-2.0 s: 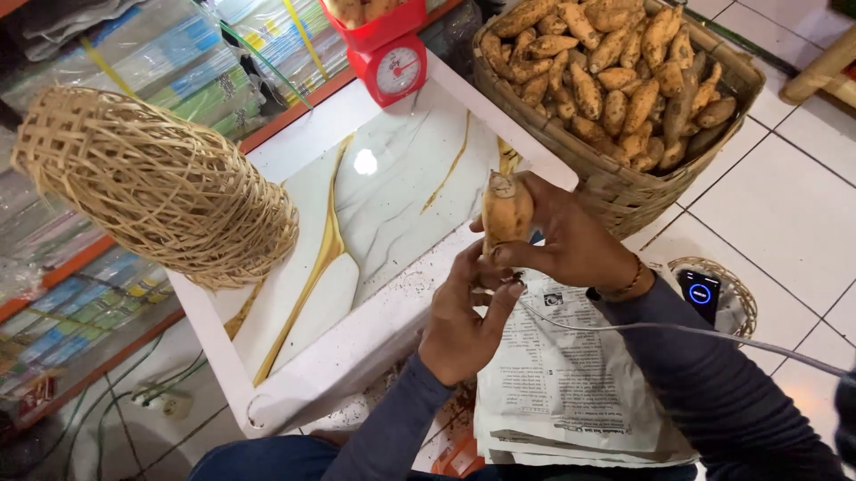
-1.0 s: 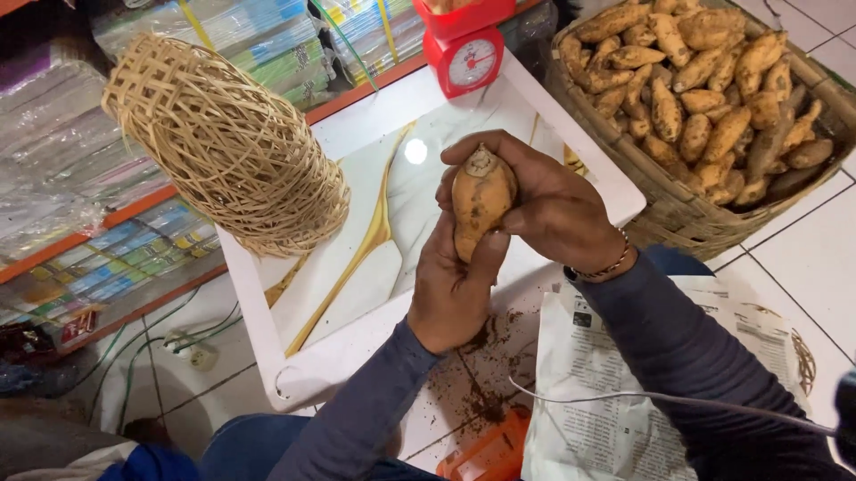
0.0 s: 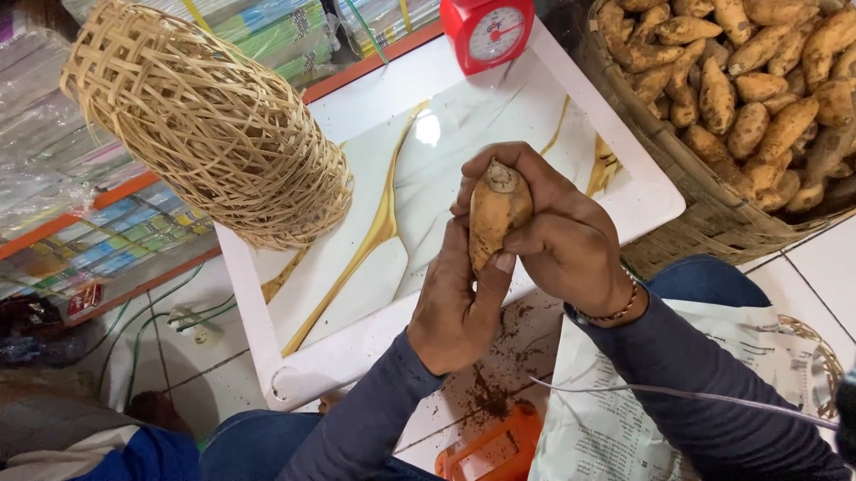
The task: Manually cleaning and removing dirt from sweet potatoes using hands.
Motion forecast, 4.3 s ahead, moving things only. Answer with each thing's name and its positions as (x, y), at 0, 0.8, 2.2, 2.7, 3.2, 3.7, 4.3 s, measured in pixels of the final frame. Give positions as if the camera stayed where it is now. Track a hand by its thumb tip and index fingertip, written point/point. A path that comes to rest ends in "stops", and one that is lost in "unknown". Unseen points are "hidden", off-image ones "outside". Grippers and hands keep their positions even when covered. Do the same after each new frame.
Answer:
dirt-speckled sweet potato: (498, 214) (502, 219) (476, 238) (480, 242) (499, 234) (526, 218) (496, 226)
left hand: (499, 253)/(498, 211) (505, 245)/(515, 202) (474, 248)/(495, 231) (465, 252)/(505, 236) (483, 256)/(523, 234) (484, 227)/(504, 227) (482, 245)/(512, 214)
right hand: (515, 243)/(469, 173) (518, 181)/(474, 183) (480, 202)/(447, 193) (496, 222)/(441, 183) (521, 209)/(457, 173) (559, 177)/(489, 151) (510, 185)/(471, 166)

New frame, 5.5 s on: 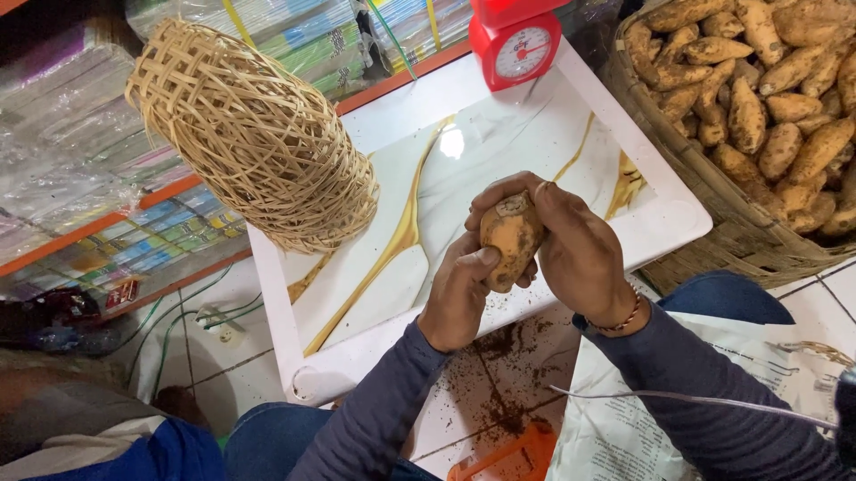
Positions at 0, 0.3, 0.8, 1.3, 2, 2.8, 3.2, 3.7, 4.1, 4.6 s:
dirt-speckled sweet potato: (510, 239) (511, 244) (503, 248) (500, 251) (502, 251) (531, 246) (527, 247) (533, 247) stops
left hand: (492, 251)/(524, 237) (493, 250)/(522, 231) (494, 263)/(510, 242) (487, 262)/(506, 255) (495, 264)/(491, 266) (506, 272)/(534, 211) (513, 284)/(528, 204) (516, 283)/(526, 199) (520, 287)/(528, 198) (522, 294)/(533, 206)
right hand: (537, 190)/(476, 206) (531, 221)/(475, 196) (509, 226)/(470, 210) (502, 230)/(462, 212) (508, 223)/(467, 206) (556, 174)/(509, 185) (550, 178)/(504, 188) (561, 174)/(514, 187) stops

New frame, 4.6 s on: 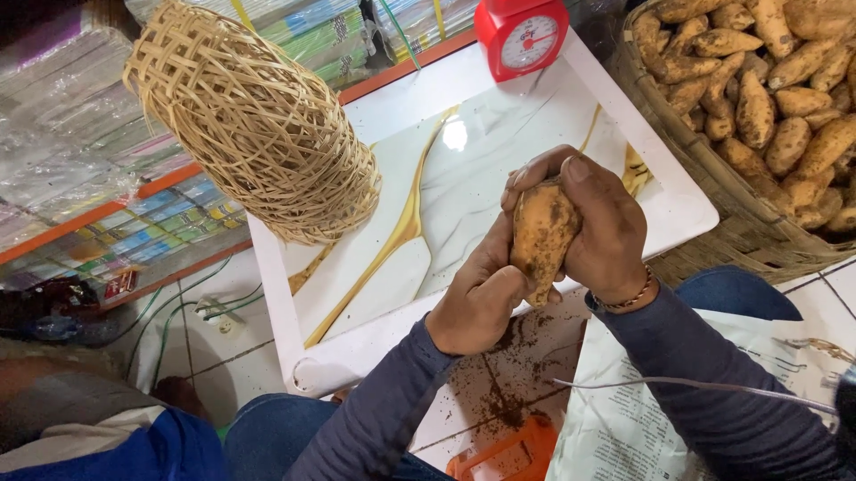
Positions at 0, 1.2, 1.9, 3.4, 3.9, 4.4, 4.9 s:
dirt-speckled sweet potato: (543, 237) (570, 227) (553, 234) stops
left hand: (528, 286)/(539, 197) (550, 268)/(572, 233) (533, 276)/(563, 232) (533, 274)/(567, 228) (537, 272)/(568, 232) stops
right hand: (577, 162)/(524, 181) (620, 142)/(556, 171) (597, 157)/(540, 184) (596, 160)/(541, 184) stops

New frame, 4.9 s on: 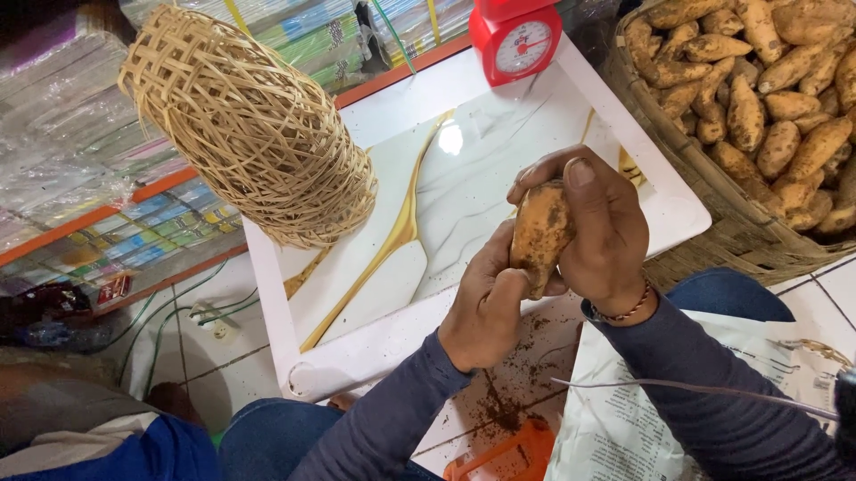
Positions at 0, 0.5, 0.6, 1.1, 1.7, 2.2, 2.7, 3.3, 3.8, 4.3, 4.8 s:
dirt-speckled sweet potato: (540, 237) (540, 236) (541, 236) (543, 237) (547, 241) (538, 243) (535, 244) (534, 247) (543, 258) (549, 252) (548, 252)
left hand: (525, 270)/(555, 232) (528, 272)/(554, 244) (527, 275)/(556, 241) (522, 276)/(557, 242) (526, 275)/(555, 255) (528, 262)/(559, 242) (523, 266)/(546, 272) (526, 263)/(553, 250) (534, 287)/(562, 276) (533, 267)/(558, 259) (536, 279)/(540, 279)
right hand: (580, 165)/(531, 186) (579, 166)/(531, 186) (579, 166)/(531, 186) (579, 170)/(532, 186) (577, 174)/(522, 216) (565, 188)/(507, 210) (558, 187)/(506, 212) (576, 182)/(499, 207) (567, 198)/(509, 231) (575, 185)/(518, 224) (566, 210)/(520, 237)

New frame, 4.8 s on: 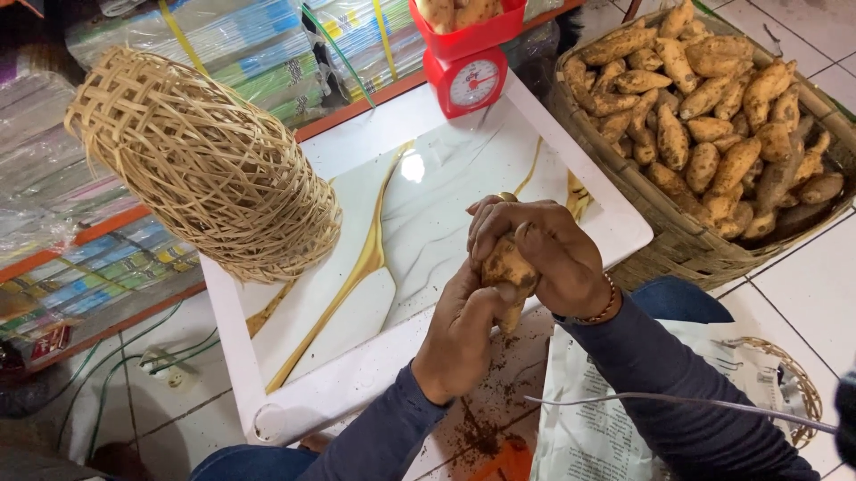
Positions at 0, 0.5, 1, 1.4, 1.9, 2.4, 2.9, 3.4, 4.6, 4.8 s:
dirt-speckled sweet potato: (508, 271) (520, 277) (515, 279) (518, 282) (520, 272) (514, 265) (509, 267) (519, 273) (527, 261) (535, 264)
left hand: (500, 297)/(504, 298) (501, 299)/(511, 292) (506, 304)/(508, 304) (500, 307)/(514, 300) (517, 290)/(531, 251) (512, 291)/(526, 242) (501, 289)/(526, 245) (514, 293)/(535, 256) (530, 298)/(551, 262) (543, 306)/(553, 268)
right hand: (519, 231)/(480, 259) (548, 241)/(485, 276) (533, 266)/(478, 293) (539, 265)/(483, 289) (538, 223)/(486, 264) (525, 190)/(490, 230) (518, 197)/(486, 232) (536, 209)/(493, 242) (543, 178)/(504, 224) (548, 175)/(504, 224)

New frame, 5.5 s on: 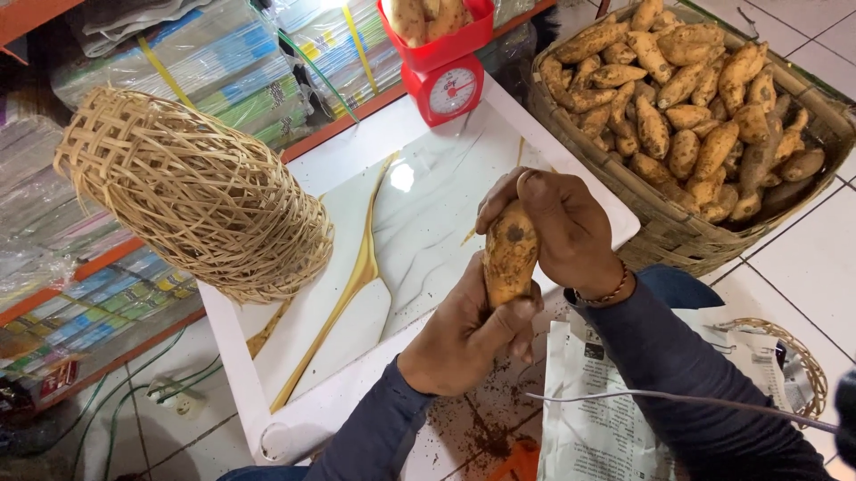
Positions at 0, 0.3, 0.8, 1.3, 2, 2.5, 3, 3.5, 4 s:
dirt-speckled sweet potato: (511, 258) (509, 269) (514, 277) (519, 284) (529, 282) (533, 283) (530, 281) stops
left hand: (524, 301)/(528, 282) (470, 256)/(544, 307) (478, 274)/(535, 265) (491, 290)/(542, 264) (503, 305)/(550, 269) (508, 296)/(549, 267) (509, 317)/(553, 265) (508, 306)/(549, 266) (500, 284)/(540, 261)
right hand: (525, 178)/(489, 222) (541, 173)/(491, 216) (549, 185)/(501, 231) (550, 195)/(504, 244) (558, 195)/(505, 247) (560, 194)/(510, 247) (560, 195)/(507, 248) (556, 200)/(507, 247) (558, 186)/(506, 239)

